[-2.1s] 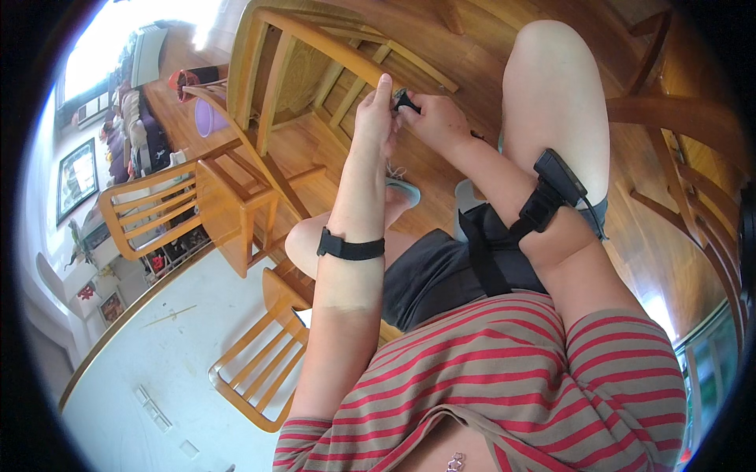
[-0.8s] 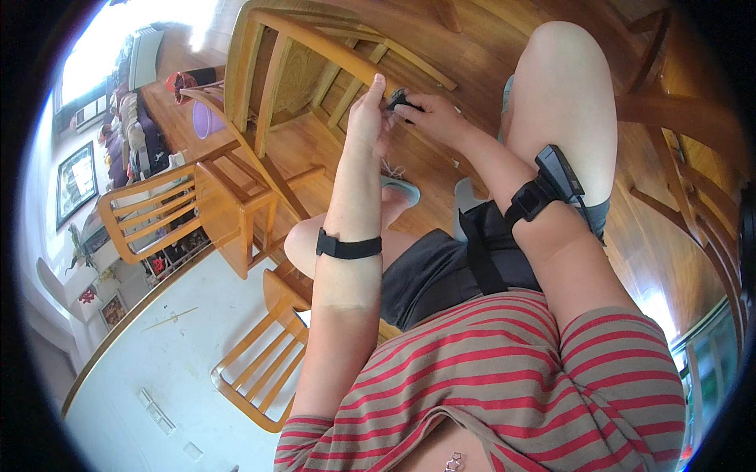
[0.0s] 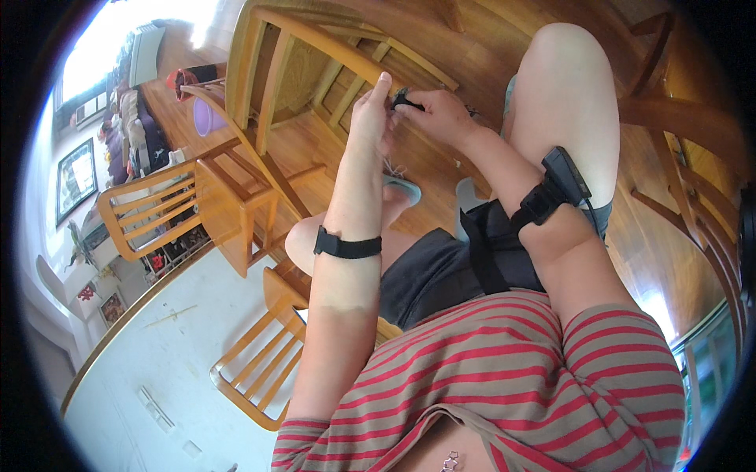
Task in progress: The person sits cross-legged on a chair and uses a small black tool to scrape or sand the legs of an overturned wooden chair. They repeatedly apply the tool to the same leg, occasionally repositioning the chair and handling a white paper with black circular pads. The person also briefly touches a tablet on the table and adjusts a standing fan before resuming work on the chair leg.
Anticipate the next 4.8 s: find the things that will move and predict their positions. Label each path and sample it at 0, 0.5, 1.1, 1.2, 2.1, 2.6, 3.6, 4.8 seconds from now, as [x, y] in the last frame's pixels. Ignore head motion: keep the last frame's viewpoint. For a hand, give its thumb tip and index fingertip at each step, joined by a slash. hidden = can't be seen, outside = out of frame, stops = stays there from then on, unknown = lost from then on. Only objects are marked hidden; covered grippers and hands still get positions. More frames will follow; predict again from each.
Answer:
black scraper tool: [421, 107] [419, 107] [424, 105] [409, 113] [418, 137] [411, 142] [402, 142] [403, 153]
left hand: [381, 75]/[396, 85] [384, 76]/[394, 88] [383, 76]/[391, 90] [385, 76]/[392, 90] [377, 73]/[410, 88] [379, 75]/[413, 89] [385, 106]/[382, 123] [391, 101]/[403, 78]
right hand: [401, 112]/[405, 110] [400, 110]/[408, 110] [399, 108]/[400, 106] [396, 116]/[401, 112] [409, 98]/[407, 115] [410, 98]/[403, 110] [388, 141]/[392, 136] [393, 115]/[395, 134]

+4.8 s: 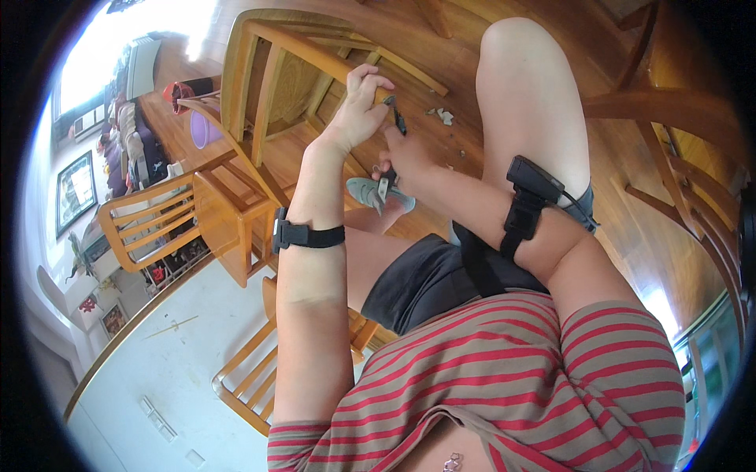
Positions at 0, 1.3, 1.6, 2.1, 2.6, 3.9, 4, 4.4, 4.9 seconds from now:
black scraper tool: [393, 159] [386, 160] [390, 160] [410, 153] [410, 143] [417, 109] stops
right hand: [382, 123]/[386, 142] [382, 118]/[379, 135] [381, 116]/[383, 136] [399, 115]/[402, 138] [394, 114]/[401, 130] [393, 112]/[403, 111] [395, 111]/[408, 110] stops

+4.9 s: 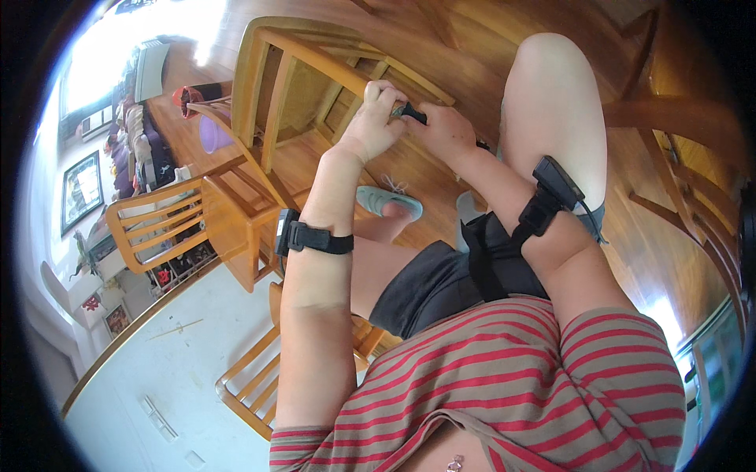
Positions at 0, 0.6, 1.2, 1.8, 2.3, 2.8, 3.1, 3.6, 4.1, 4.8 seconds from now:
left hand: [395, 122]/[403, 100] [372, 92]/[380, 88] [371, 96]/[388, 100] stops

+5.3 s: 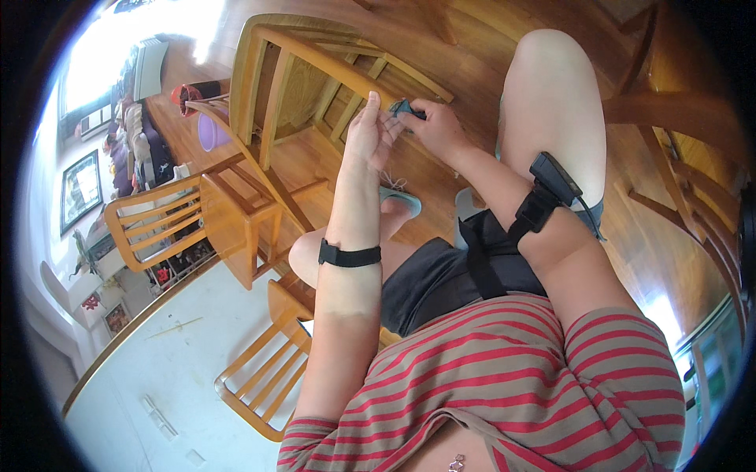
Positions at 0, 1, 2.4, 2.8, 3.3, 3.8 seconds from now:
black scraper tool: [422, 114] [415, 119] [407, 121] [404, 122] [413, 117] [359, 158]
left hand: [370, 93]/[387, 101] [372, 93]/[388, 105] [375, 93]/[394, 106] [401, 90]/[391, 96] [382, 129]/[363, 117] [404, 145]/[414, 152]
right hand: [401, 118]/[405, 119] [397, 119]/[398, 111] [398, 124]/[407, 118] [410, 113]/[419, 112] [421, 97]/[425, 108] [398, 83]/[393, 78]

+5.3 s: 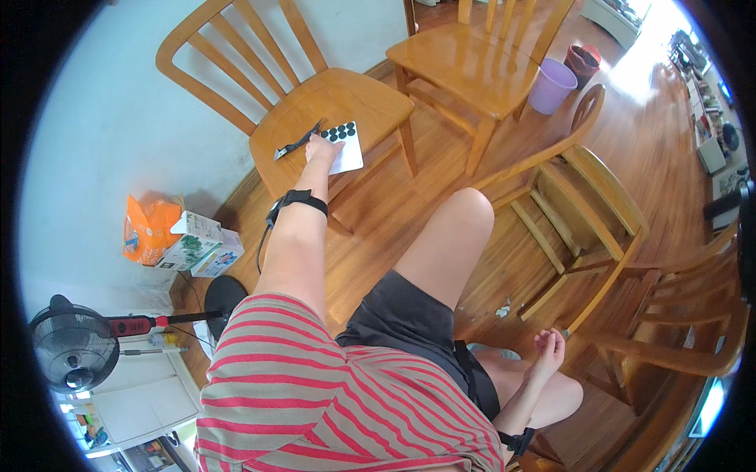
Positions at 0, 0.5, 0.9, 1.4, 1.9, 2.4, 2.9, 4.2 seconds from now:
white sheet of black round pads: [343, 147] [353, 148] [355, 145] [433, 163] [555, 313] [556, 336] [551, 357] [425, 178]
black round pad: hidden hidden hidden hidden [547, 325] [569, 346] [568, 354] [563, 343]
left hand: [345, 143]/[315, 138] [351, 154]/[330, 138] [350, 157]/[340, 139] [417, 179]/[418, 152] [512, 298]/[545, 287] [543, 322]/[547, 317] [556, 353]/[562, 351] [417, 160]/[422, 154]

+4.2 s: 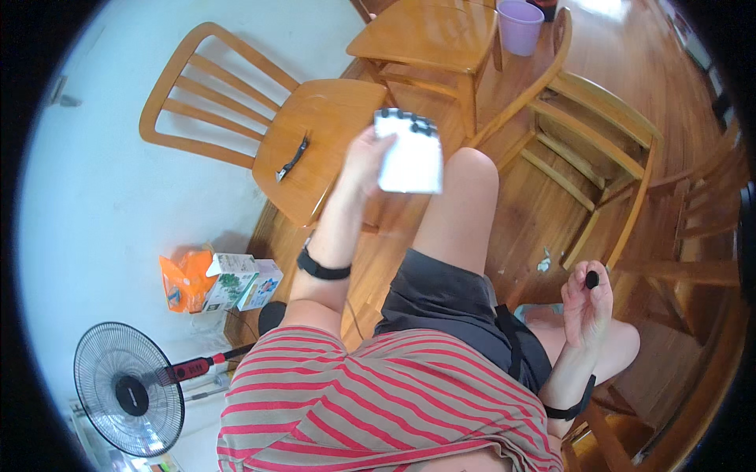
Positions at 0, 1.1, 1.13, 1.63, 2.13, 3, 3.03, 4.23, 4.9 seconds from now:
white sheet of black round pads: [409, 152] [345, 168] stops
black round pad: [592, 280] [586, 296] [585, 298] [604, 290] [621, 305] [586, 266] [588, 265] [591, 258] [591, 257]
left hand: [395, 139]/[399, 132] [589, 267]/[615, 257] [589, 267]/[613, 259] [605, 251]/[604, 251] [601, 259]/[611, 254] [605, 232]/[602, 230] [600, 235]/[596, 235] [591, 256]/[591, 250] [589, 255]/[592, 248]
right hand: [596, 285]/[588, 263] [584, 297]/[584, 296] [584, 299]/[583, 298] [605, 292]/[602, 289] [621, 304]/[618, 300] [586, 265]/[587, 265] stops

